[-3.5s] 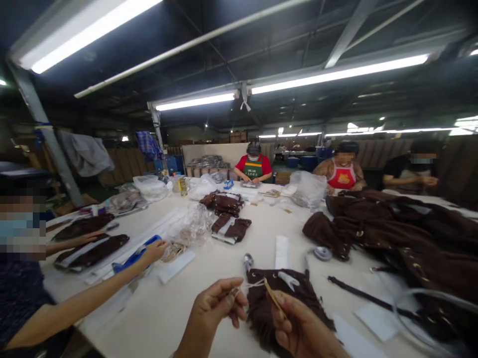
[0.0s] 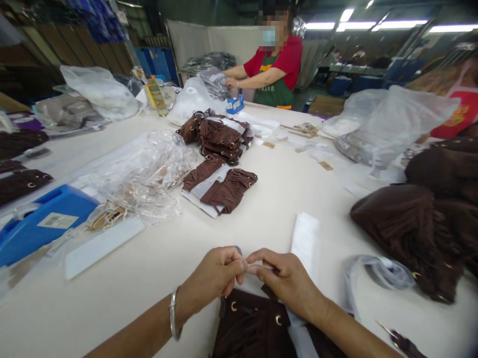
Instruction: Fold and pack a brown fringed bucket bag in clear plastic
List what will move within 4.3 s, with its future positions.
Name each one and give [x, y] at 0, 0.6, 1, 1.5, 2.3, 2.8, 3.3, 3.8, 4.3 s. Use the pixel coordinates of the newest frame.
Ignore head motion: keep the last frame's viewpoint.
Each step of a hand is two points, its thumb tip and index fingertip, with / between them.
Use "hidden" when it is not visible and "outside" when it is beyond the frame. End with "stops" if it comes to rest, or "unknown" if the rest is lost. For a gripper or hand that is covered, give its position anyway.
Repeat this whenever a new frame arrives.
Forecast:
brown fringed bucket bag with wrapped straps: [265, 330] [265, 330] [254, 331] [251, 330] [247, 326] [257, 314] [250, 315] [246, 319] [244, 320]
left hand: [248, 261]/[242, 276] [237, 264]/[233, 285] [224, 260]/[218, 273] [229, 270]/[226, 277] [219, 266]/[219, 270] [218, 260]/[218, 259] [220, 260]/[216, 265] [218, 262]/[216, 265] [217, 263]/[215, 263]
right hand: [255, 269]/[250, 266] [248, 271]/[243, 276] [243, 285]/[242, 292] [242, 285]/[239, 289] [238, 280]/[233, 285] unknown

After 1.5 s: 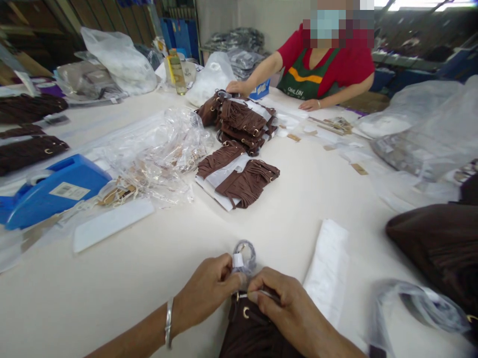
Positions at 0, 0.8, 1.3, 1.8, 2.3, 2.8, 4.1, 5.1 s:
brown fringed bucket bag with wrapped straps: [254, 336] [251, 332] [262, 319] [254, 317] [249, 318] [246, 317] [241, 314] [237, 322]
left hand: [243, 276]/[238, 282] [232, 270]/[231, 274] [232, 263]/[230, 260] [234, 264]/[228, 266] [232, 265]/[227, 267] [230, 267]/[228, 265] [231, 268]/[226, 268] [228, 263]/[230, 260]
right hand: [257, 297]/[254, 301] [253, 290]/[247, 295] unknown

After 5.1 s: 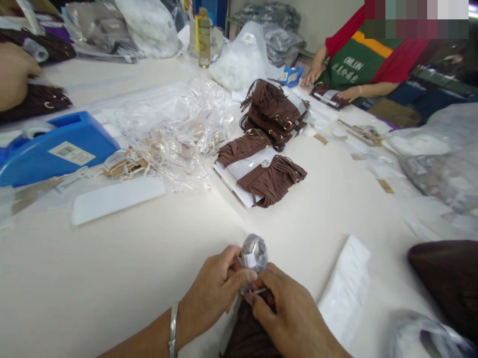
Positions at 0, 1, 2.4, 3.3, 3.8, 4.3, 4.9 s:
brown fringed bucket bag with wrapped straps: [250, 333] [260, 353] outside outside stops
brown cardboard hang tag with string: hidden hidden hidden hidden hidden [269, 304] [248, 313]
left hand: [251, 269]/[250, 264] [237, 299]/[241, 307] [233, 321]/[228, 333] [254, 308]/[249, 318] [250, 334]/[260, 350] [242, 305]/[247, 278] [258, 330]/[256, 270]
right hand: [256, 296]/[256, 298] [256, 295]/[256, 301] [256, 308]/[252, 305] [259, 305]/[261, 313] [275, 302]/[262, 305] [284, 303]/[277, 299] [285, 353]/outside

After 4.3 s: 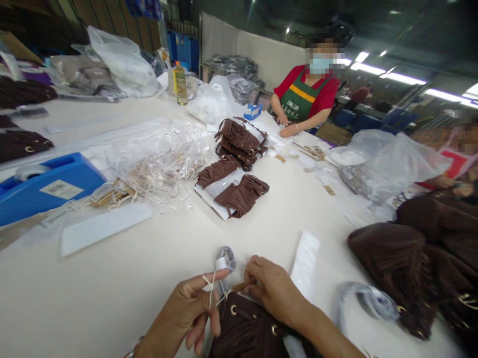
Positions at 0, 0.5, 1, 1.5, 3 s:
brown fringed bucket bag with wrapped straps: [254, 333] [254, 333] [254, 333] [254, 333] [315, 324]
brown cardboard hang tag with string: [240, 286] [224, 293] [205, 301] [173, 306] [203, 296]
left hand: [220, 289]/[226, 274] [234, 308]/[230, 264] [202, 297]/[205, 297] [178, 287]/[175, 277] [248, 297]/[249, 279]
right hand: [255, 288]/[249, 285] [248, 309]/[225, 316] [243, 308]/[241, 301] [243, 282]/[236, 265] [267, 287]/[259, 278]

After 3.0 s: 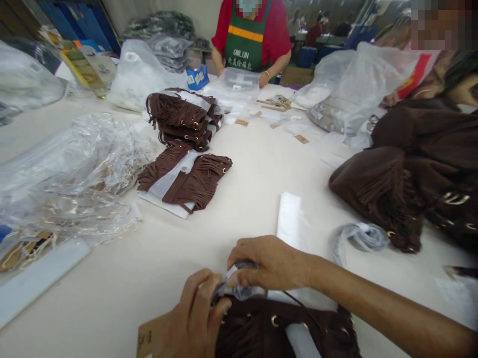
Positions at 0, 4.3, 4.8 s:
brown fringed bucket bag with wrapped straps: [284, 330] outside outside
left hand: [220, 303]/[219, 280] outside outside

